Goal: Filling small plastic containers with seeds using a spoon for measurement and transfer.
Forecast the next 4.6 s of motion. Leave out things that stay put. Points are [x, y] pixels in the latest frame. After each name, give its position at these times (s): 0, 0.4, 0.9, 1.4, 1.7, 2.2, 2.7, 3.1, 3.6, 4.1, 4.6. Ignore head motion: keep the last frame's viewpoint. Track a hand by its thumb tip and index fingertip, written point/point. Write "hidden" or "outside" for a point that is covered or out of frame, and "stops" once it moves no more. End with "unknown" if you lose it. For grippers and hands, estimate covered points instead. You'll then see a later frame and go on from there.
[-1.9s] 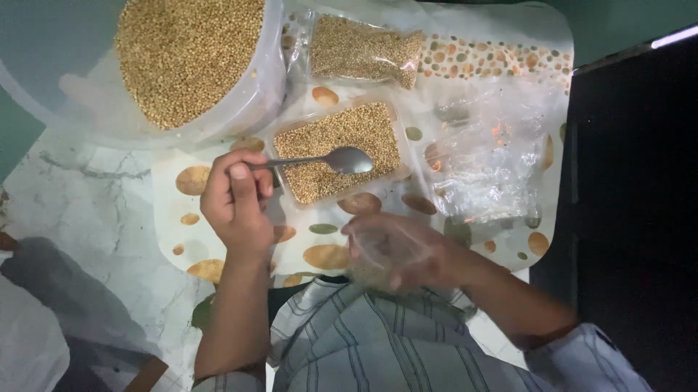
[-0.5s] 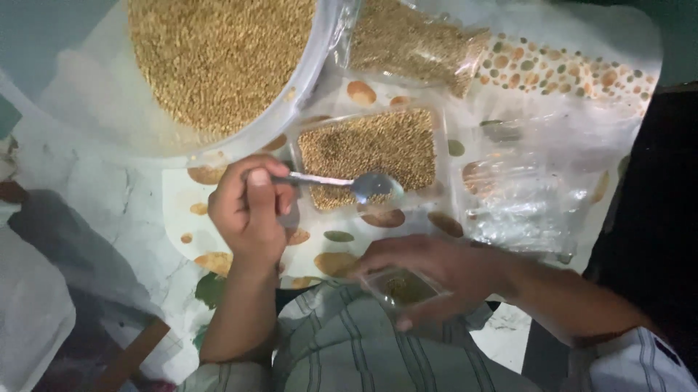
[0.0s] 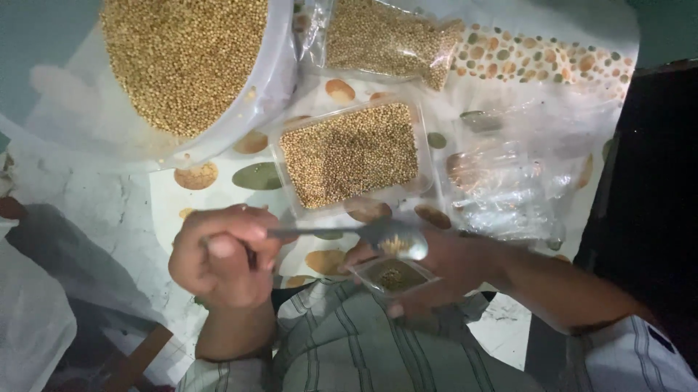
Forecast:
metal spoon: [344, 230] [334, 203] [354, 162] [341, 172] [332, 170] [317, 188] [331, 246] [310, 172] [310, 175] [309, 182] [324, 223]
left hand: [222, 245]/[261, 232] [222, 219]/[247, 206] [289, 175]/[315, 167] [280, 173]/[303, 170] [263, 153]/[288, 160] [209, 178]/[250, 176] [227, 267]/[279, 246] [221, 177]/[256, 171] [236, 168]/[271, 167] [223, 166]/[260, 170] [194, 228]/[245, 219]
right hand: [392, 314]/[352, 262] [399, 310]/[348, 265] [400, 309]/[351, 258] [397, 308]/[353, 257] [396, 307]/[351, 257] [398, 308]/[353, 255] [389, 303]/[348, 253] [396, 300]/[350, 252] [392, 303]/[348, 251] [390, 300]/[346, 253] [388, 294]/[350, 250]

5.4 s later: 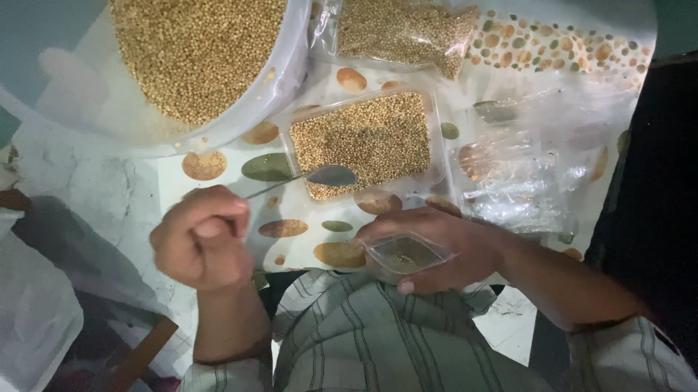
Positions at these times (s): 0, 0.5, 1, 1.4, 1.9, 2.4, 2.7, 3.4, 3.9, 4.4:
metal spoon: [297, 177] [291, 146] [337, 190] [314, 147] [343, 171] [308, 175] [323, 200] [320, 191] [316, 204] [305, 165]
small clear plastic bag: [407, 256] [410, 260] [410, 266] stops
left hand: [208, 218]/[240, 204] [255, 228]/[277, 188] [317, 232]/[329, 210] [312, 209]/[316, 173] [316, 238]/[327, 213] [311, 232]/[320, 211] [322, 255]/[333, 237] [329, 243]/[343, 229] [312, 249]/[327, 231] [222, 200]/[253, 185]
right hand: [402, 289]/[361, 241] [409, 292]/[366, 241] [410, 297]/[366, 247] [413, 300]/[368, 249] stops

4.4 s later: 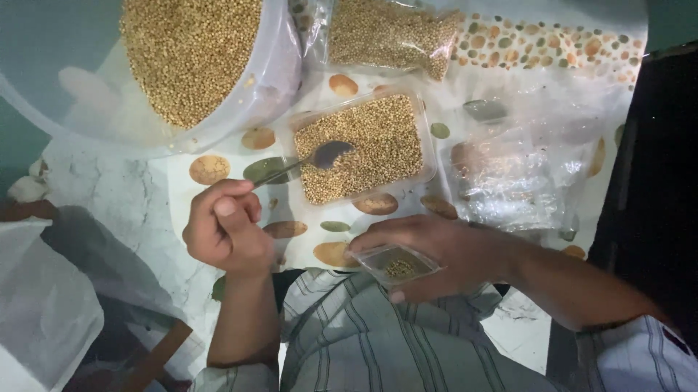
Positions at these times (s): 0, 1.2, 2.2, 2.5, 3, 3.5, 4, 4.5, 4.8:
metal spoon: [297, 167] [325, 171] [324, 157] [325, 158] [314, 167] [313, 213] [327, 228] [312, 183] [308, 175]
small clear plastic bag: [397, 266] [398, 261] [397, 252] [394, 249] [395, 254] [392, 256] [405, 257] [413, 273] [405, 266]
left hand: [218, 199]/[249, 186] [230, 182]/[262, 180] [243, 167]/[274, 163] [247, 169]/[279, 165] [232, 171]/[270, 169] [204, 240]/[249, 223] [219, 288]/[263, 250] [228, 216]/[263, 201] [230, 197]/[271, 177]
right hand: [399, 297]/[354, 246] [397, 294]/[355, 246] [397, 280]/[357, 231] [391, 281]/[352, 233] [385, 285]/[348, 233] [388, 283]/[344, 240] [390, 293]/[349, 245] [408, 309]/[362, 256] [399, 299]/[357, 254]

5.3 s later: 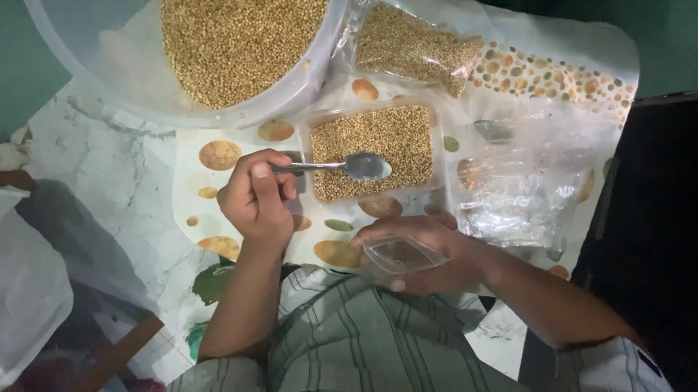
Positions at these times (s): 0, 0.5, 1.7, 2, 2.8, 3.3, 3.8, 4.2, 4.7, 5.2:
metal spoon: [330, 167] [332, 173] [348, 168] [351, 171] [340, 195] [346, 209] [327, 172] [329, 174] [341, 198] [319, 173]
left hand: [259, 164]/[292, 163] [255, 164]/[285, 165] [277, 169]/[302, 167] [284, 164]/[310, 166] [240, 188]/[275, 186] [232, 218]/[278, 207] [250, 166]/[280, 165] [252, 156]/[283, 163] [234, 183]/[273, 185] [203, 176]/[246, 168]

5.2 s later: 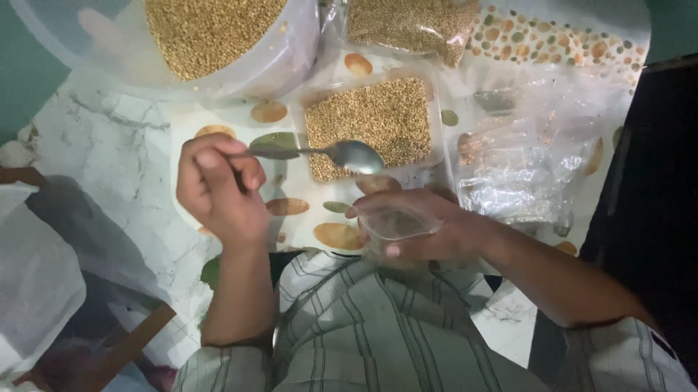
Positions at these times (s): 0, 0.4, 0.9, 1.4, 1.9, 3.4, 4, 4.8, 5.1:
metal spoon: [311, 151] [300, 150] [304, 155] [328, 179] [330, 142] [349, 148] [341, 185] [342, 148] [337, 148]
left hand: [192, 156]/[237, 149] [215, 152]/[248, 151] [210, 146]/[246, 151] [206, 184]/[251, 178] [239, 154]/[270, 146] [266, 140]/[296, 138] [238, 181]/[277, 180] [272, 138]/[300, 143] [256, 133]/[287, 139]

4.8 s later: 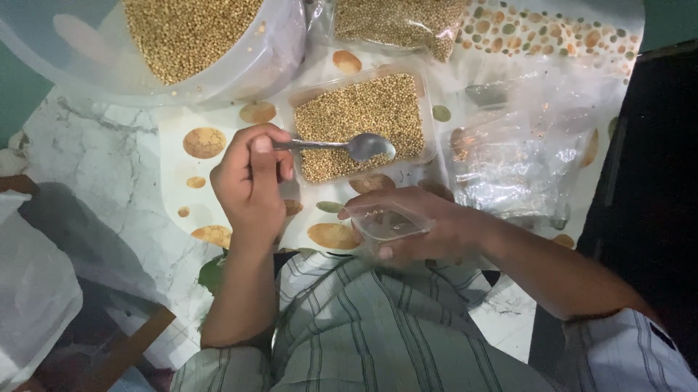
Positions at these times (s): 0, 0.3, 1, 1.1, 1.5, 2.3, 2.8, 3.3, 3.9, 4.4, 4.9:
metal spoon: [333, 146] [327, 146] [326, 188] [330, 195] [310, 141] [319, 150] [320, 173] [305, 183] [301, 142] [298, 147] [300, 132]
small clear plastic bag: [389, 226] [389, 226] [389, 225] [391, 225] [390, 226] [389, 226] [389, 224] [389, 235] [395, 270] [417, 222] [388, 258]
left hand: [260, 138]/[290, 142] [243, 133]/[276, 139] [205, 189]/[251, 186] [216, 208]/[261, 198] [223, 154]/[253, 145] [237, 139]/[268, 145] [201, 173]/[244, 171] [167, 202]/[215, 189] [192, 154]/[232, 147] [208, 153]/[249, 142] [216, 138]/[251, 129]
right hand: [386, 259]/[345, 210] [383, 256]/[344, 205] [387, 253]/[349, 214] [386, 251]/[349, 216] [383, 255]/[346, 207] [383, 256]/[343, 207] [387, 251]/[345, 207] [384, 264]/[345, 227] [368, 295]/[345, 232] [389, 250]/[380, 175] [369, 285]/[338, 232]

